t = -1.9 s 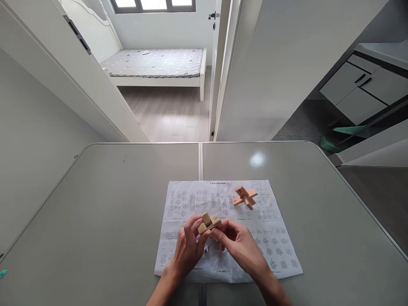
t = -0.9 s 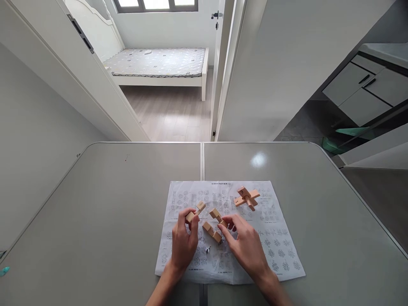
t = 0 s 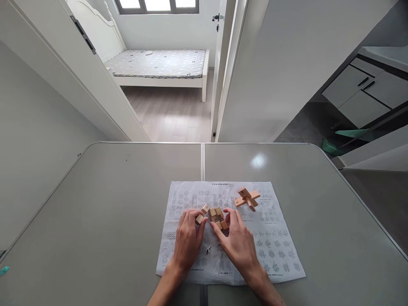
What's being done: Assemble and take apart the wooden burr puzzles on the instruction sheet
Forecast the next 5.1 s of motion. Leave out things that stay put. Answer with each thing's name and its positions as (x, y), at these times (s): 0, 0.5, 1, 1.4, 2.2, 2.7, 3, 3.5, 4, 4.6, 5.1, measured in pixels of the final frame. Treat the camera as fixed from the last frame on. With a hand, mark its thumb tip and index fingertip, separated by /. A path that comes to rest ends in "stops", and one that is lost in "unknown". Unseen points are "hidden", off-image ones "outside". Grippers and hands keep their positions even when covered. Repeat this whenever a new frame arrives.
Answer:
pale notched wooden block: (202, 214) (203, 213) (196, 205) (177, 193) stops
pale notched wooden block: (221, 218) (215, 216) (204, 212) (184, 202) stops
pale notched wooden block: (215, 219) (210, 219) (199, 210) (180, 199) (177, 202) stops
brown slotted wooden slat: (247, 199) (247, 199) (247, 199) (247, 199) (246, 198) (229, 210) (213, 241) (211, 233) (212, 232) (211, 230) (229, 212)
brown slotted wooden slat: (247, 198) (247, 198) (247, 198) (247, 198) (246, 197) (232, 209) (218, 239) (218, 233) (218, 231) (219, 230) (212, 222)
brown slotted wooden slat: (247, 200) (247, 200) (247, 200) (247, 200) (246, 198) (228, 211) (212, 245) (216, 235) (217, 234) (218, 236) (213, 230)
left hand: (203, 219)/(203, 217) (204, 220)/(204, 217) (202, 218)/(200, 208) (183, 208)/(183, 197) (206, 225)/(211, 226) (212, 228)/(208, 210) (199, 284)/(218, 220) (219, 252)/(216, 215) (221, 251)/(217, 214) (219, 251)/(219, 216) (218, 246)/(209, 211)
right hand: (214, 221)/(222, 213) (218, 219)/(217, 214) (218, 224)/(212, 212) (220, 226)/(215, 220) (252, 205)/(253, 205) (235, 223)/(237, 229) (228, 254)/(227, 254) (225, 227)/(222, 228) (224, 225)/(223, 226) (224, 223)/(224, 225) (242, 211)/(240, 209)

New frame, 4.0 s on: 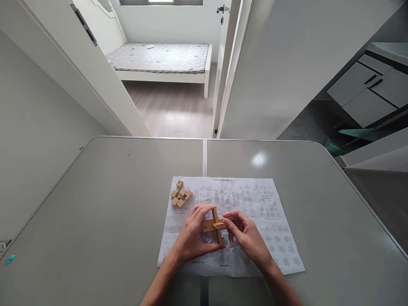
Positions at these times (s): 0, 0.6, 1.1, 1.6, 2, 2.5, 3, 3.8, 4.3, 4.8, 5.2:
brown slotted wooden slat: (213, 225) (213, 223) (231, 207) (223, 209) (222, 208) (222, 208) (222, 208) (222, 208) (224, 211) (207, 215) (199, 213)
brown slotted wooden slat: (219, 225) (220, 224) (213, 217) (212, 216) (214, 218) (217, 217) (222, 215) (243, 201) (232, 207) (216, 216) (204, 218)
brown slotted wooden slat: (217, 228) (219, 230) (214, 224) (214, 229) (216, 232) (219, 235) (212, 236) (201, 214) (203, 212) (199, 210) (195, 201)
left hand: (222, 245)/(219, 209) (220, 245)/(220, 211) (218, 240)/(211, 206) (221, 244)/(214, 210) (223, 249)/(216, 210) (228, 263)/(216, 206) (220, 232)/(229, 222) (206, 215)/(201, 203) (205, 216)/(205, 202) (208, 218)/(204, 203) (202, 224)/(207, 203)
right hand: (225, 219)/(224, 221) (226, 217)/(225, 219) (243, 206)/(241, 205) (232, 212)/(231, 211) (230, 220)/(227, 214) (227, 216)/(225, 217) (224, 219)/(223, 218) (252, 203)/(252, 205) (236, 210)/(235, 206) (223, 222)/(218, 217) (223, 224)/(212, 220)

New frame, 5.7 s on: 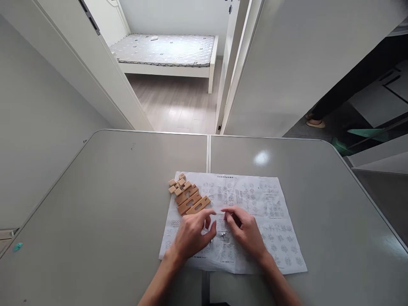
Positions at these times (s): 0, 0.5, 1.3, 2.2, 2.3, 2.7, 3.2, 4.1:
left hand: (212, 222)/(216, 216) (217, 224)/(222, 224) (217, 223)/(223, 222) (217, 224)/(223, 224) (217, 224)/(223, 224) (217, 224)/(223, 224) (218, 224)/(224, 224) (186, 196)/(184, 190)

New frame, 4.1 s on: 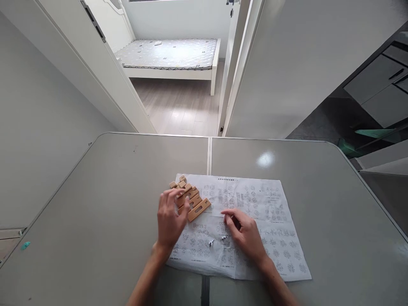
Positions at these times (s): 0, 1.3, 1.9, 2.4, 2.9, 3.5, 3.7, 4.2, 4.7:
pale notched wooden block: (178, 182) (226, 207) (215, 201) (212, 200) (219, 205) (225, 223) (231, 215) (227, 214) (222, 207)
pale notched wooden block: (186, 188) (235, 221) (237, 226) (242, 222) (234, 208) (232, 209) (240, 206) (246, 202) (230, 211)
pale notched wooden block: (180, 185) (228, 216) (224, 215) (225, 215) (225, 215) hidden hidden hidden hidden
left hand: (186, 199)/(185, 192) (219, 212)/(223, 205) (209, 203)/(211, 200) (209, 205)/(212, 199) (221, 216)/(220, 203) (230, 229)/(227, 216) (217, 212)/(223, 229) (222, 216)/(227, 227) (223, 217)/(226, 211)
right hand: (227, 216)/(220, 216) (229, 215)/(225, 210) (228, 218)/(227, 215) (239, 211)/(234, 210) (241, 211)/(233, 203) (231, 227)/(228, 220) (238, 221)/(236, 214) (243, 213)/(240, 209) (236, 216)/(231, 206)

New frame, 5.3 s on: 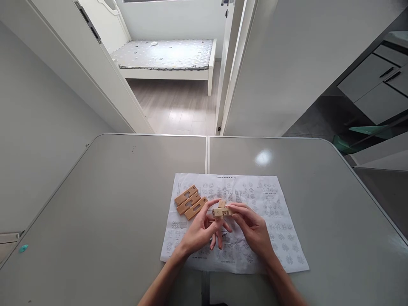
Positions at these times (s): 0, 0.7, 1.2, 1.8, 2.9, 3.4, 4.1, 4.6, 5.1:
pale notched wooden block: (221, 208) (221, 210) (223, 217) (222, 225) (223, 221) (223, 221) (210, 207) (216, 210) (222, 218)
pale notched wooden block: (222, 212) (222, 213) (223, 213) (224, 216) (222, 216) (222, 216) (207, 201) (213, 203) (221, 209)
left hand: (224, 218)/(222, 201) (228, 223)/(220, 202) (219, 214)/(220, 207) (217, 214)/(222, 210) (231, 236)/(224, 211) (231, 235)/(225, 213) (219, 215)/(207, 196) (225, 220)/(214, 197) (225, 225)/(222, 203)

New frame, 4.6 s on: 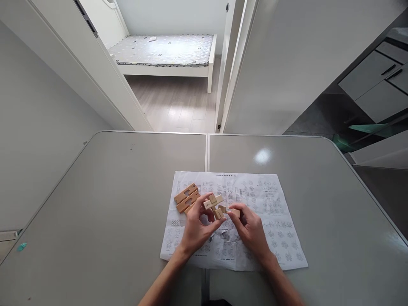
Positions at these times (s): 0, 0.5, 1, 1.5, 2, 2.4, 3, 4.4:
pale notched wooden block: (216, 208) (222, 216) (223, 219) (223, 218) (221, 210) (221, 208) (225, 225) (271, 191)
pale notched wooden block: (213, 201) (220, 208) (219, 211) (218, 212) (216, 216) (216, 214) (220, 218) (272, 193)
pale notched wooden block: (230, 212) (232, 211) (229, 214) (227, 215) (226, 213) (226, 213) (228, 220) (270, 196)
left hand: (225, 218)/(214, 195) (225, 223)/(222, 202) (222, 226)/(224, 204) (222, 226)/(223, 204) (219, 219)/(222, 205) (220, 220)/(220, 203) (233, 245)/(227, 211) (221, 217)/(221, 206)
right hand: (231, 213)/(229, 211) (231, 215)/(230, 209) (230, 218)/(226, 212) (229, 220)/(224, 212) (221, 220)/(224, 209) (223, 219)/(225, 209) (232, 218)/(228, 223) (274, 195)/(270, 199)

